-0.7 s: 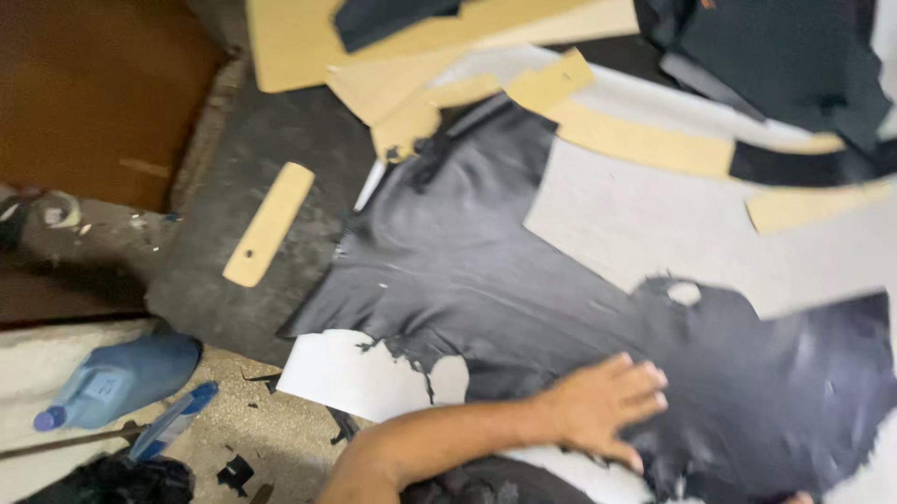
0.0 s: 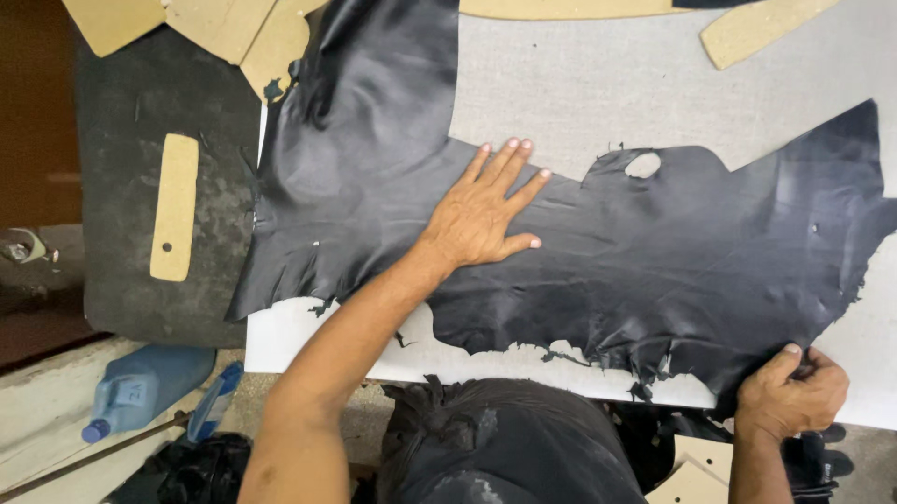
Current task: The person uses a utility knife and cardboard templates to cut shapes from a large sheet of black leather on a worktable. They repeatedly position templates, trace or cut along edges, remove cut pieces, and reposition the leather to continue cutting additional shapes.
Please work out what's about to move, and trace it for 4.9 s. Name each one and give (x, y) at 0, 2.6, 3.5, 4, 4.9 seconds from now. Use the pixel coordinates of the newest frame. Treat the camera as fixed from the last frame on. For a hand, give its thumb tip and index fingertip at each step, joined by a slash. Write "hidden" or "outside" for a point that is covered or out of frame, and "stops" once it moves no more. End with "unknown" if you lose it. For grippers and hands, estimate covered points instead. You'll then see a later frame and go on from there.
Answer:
large black leather sheet: (547, 255) hidden (574, 304) stops
long cardboard strip template: hidden (335, 31) (494, 357) (625, 290) (608, 247)
left hand: (541, 251)/(548, 177) (192, 162)/(202, 134) (291, 371)/(324, 293) (399, 270)/(380, 241) (419, 239)/(390, 200)

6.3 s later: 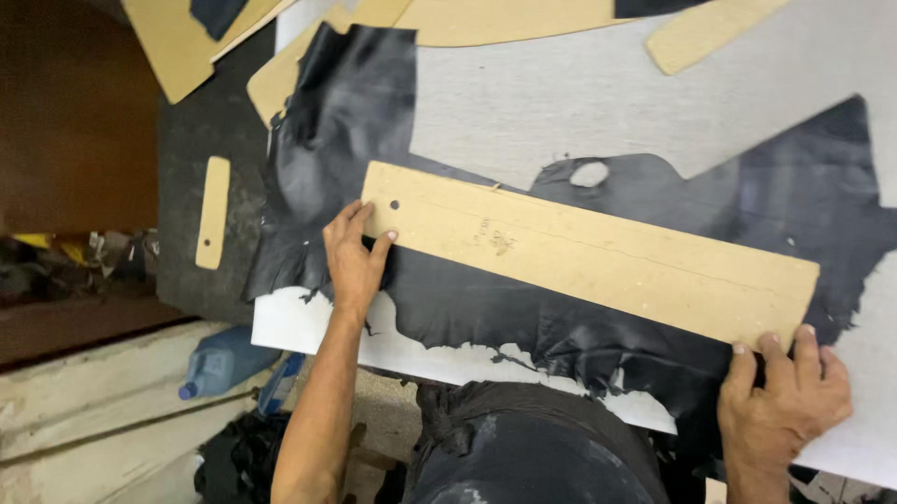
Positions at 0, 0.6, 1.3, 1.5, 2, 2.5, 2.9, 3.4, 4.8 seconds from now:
long cardboard strip template: (582, 256) (584, 323) (578, 253) (581, 253) (661, 293) (600, 262) (581, 255) (564, 246) (576, 249)
left hand: (392, 234)/(368, 206) (374, 334)/(361, 338) (414, 251)/(387, 209) (416, 249)/(389, 209) (625, 427)/(652, 392) (459, 280)/(444, 265) (411, 247)/(390, 217) (406, 241)/(389, 210) (443, 244)/(390, 178)
right hand: (745, 358)/(768, 348) (739, 335)/(763, 328) (775, 371)/(799, 363) (772, 372)/(795, 364) (797, 365)/(818, 360) (773, 352)/(823, 367) (771, 356)/(818, 371) (744, 346)/(803, 330) (750, 390)/(771, 368)

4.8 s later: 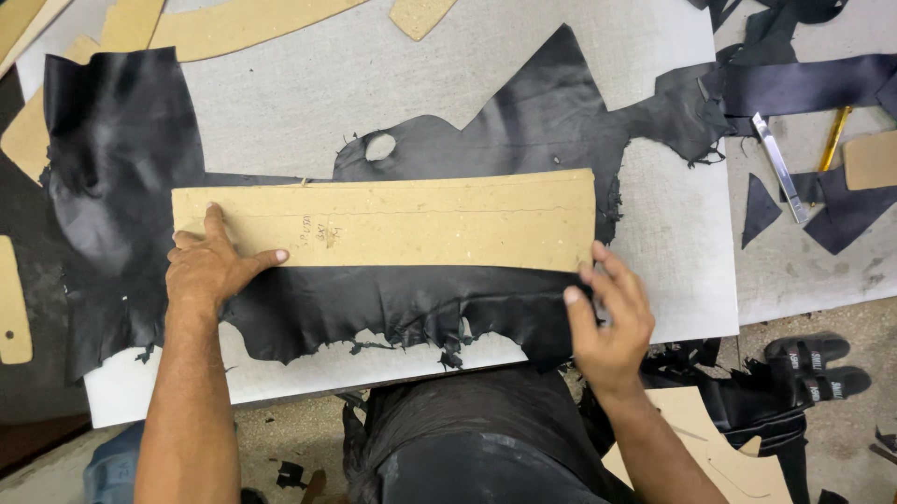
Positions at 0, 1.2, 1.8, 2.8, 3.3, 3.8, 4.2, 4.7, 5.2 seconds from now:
large black leather sheet: (371, 290) (371, 290) (371, 290) (371, 290) (371, 290) (371, 290) (371, 290) (172, 223) (146, 233)
silver utility knife: (779, 168) (779, 168) hidden (770, 137) (462, 175) (168, 212) (174, 208) (227, 201) (237, 259)
left hand: (288, 259)/(212, 208) (287, 262)/(209, 212) (288, 265)/(213, 214) (288, 259)/(214, 208) (315, 244)/(241, 190) (341, 245)/(298, 218) (347, 251)/(300, 214) (146, 300)/(112, 313) (131, 300)/(114, 313)
right hand: (562, 300)/(571, 275) (443, 370)/(444, 352) (577, 292)/(578, 286) (746, 192)/(754, 166) unknown

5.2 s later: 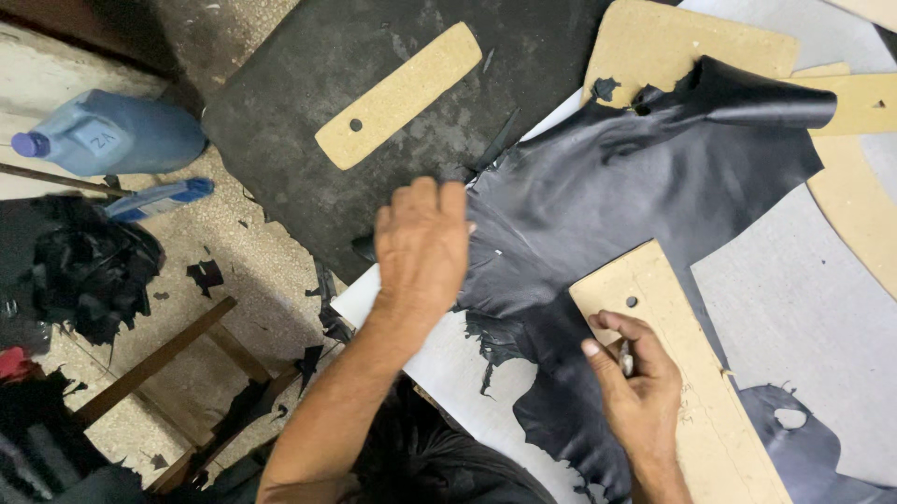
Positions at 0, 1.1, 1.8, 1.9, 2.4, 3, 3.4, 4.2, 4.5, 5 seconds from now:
large black leather sheet: (589, 231) (645, 278) (616, 442) stops
silver utility knife: (626, 358) (711, 375) (720, 322) (685, 296) (639, 267) (708, 255) (760, 423) (705, 272) (757, 348) (799, 432)
small gray triangular leather scrap: hidden (564, 270) (280, 69) stops
left hand: (477, 224)/(454, 216) (534, 259)/(535, 259) (646, 422)/(659, 358) (652, 415)/(660, 342) (638, 379)/(639, 349) (638, 367)/(649, 294) (629, 371)/(640, 281) (638, 380)/(635, 274) (631, 376)/(628, 260) (626, 369)/(655, 286)
right hand: (592, 347)/(608, 319) (665, 342)/(670, 334) (715, 337)/(719, 306) (698, 319)/(693, 292) (614, 310)/(592, 280) (731, 277)/(720, 260) (736, 409)/(757, 404) (660, 276)/(668, 249) (658, 301)/(667, 267) (714, 378)/(710, 351)

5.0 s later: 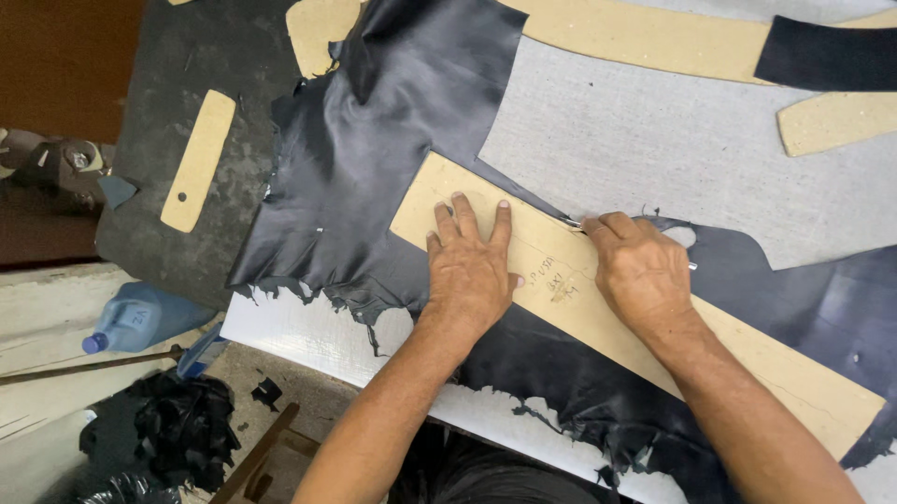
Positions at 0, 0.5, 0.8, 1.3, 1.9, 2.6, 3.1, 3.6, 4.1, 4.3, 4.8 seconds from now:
silver utility knife: (624, 241) (748, 341) outside (823, 404) (763, 503) outside (491, 306) (426, 248) (624, 371) (635, 377) outside
left hand: (529, 281)/(500, 194) (519, 289)/(477, 198) (511, 281)/(487, 200) (765, 427)/(821, 380) (768, 427)/(829, 382) (765, 422)/(819, 389) (449, 200)/(471, 200) (478, 200)/(526, 207) (436, 204)/(499, 207) (484, 238)/(516, 225) (594, 318)/(669, 328)
right hand: (608, 245)/(589, 223) (731, 353)/(725, 312) outside (817, 416)/(835, 407) outside outside (498, 323)/(494, 305) (434, 271)/(423, 241) (623, 384)/(603, 346) (652, 406)/(641, 377) outside/(835, 487)

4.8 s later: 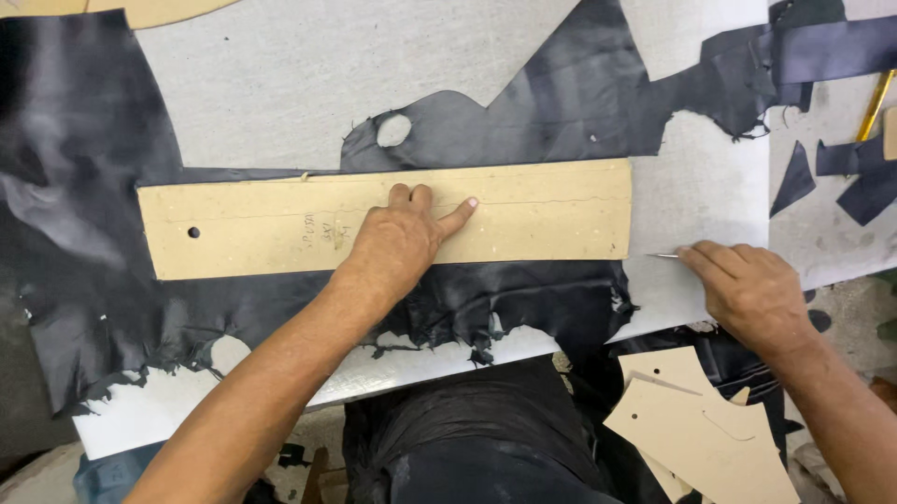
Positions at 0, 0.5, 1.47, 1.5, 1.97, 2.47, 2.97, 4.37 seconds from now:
long cardboard strip template: (385, 218) (387, 220) outside outside hidden hidden hidden hidden
silver utility knife: (680, 256) (599, 221) outside outside (690, 266) stops
yellow marking pen: (875, 105) (875, 105) (875, 105) (875, 105) (875, 105) (633, 162) (399, 217) (585, 217)
left hand: (406, 235)/(472, 203) (403, 221)/(470, 190) (482, 342)/(500, 303) (483, 341)/(500, 301) (472, 343)/(475, 289) (292, 338)/(261, 321) (193, 226)/(154, 213) (210, 224)/(159, 216)
right hand: (694, 263)/(665, 247) (588, 221)/(621, 195) outside (616, 495)/(615, 494) (770, 204)/(783, 193) (704, 117)/(710, 106) (397, 215)/(401, 205) (581, 207)/(581, 195)

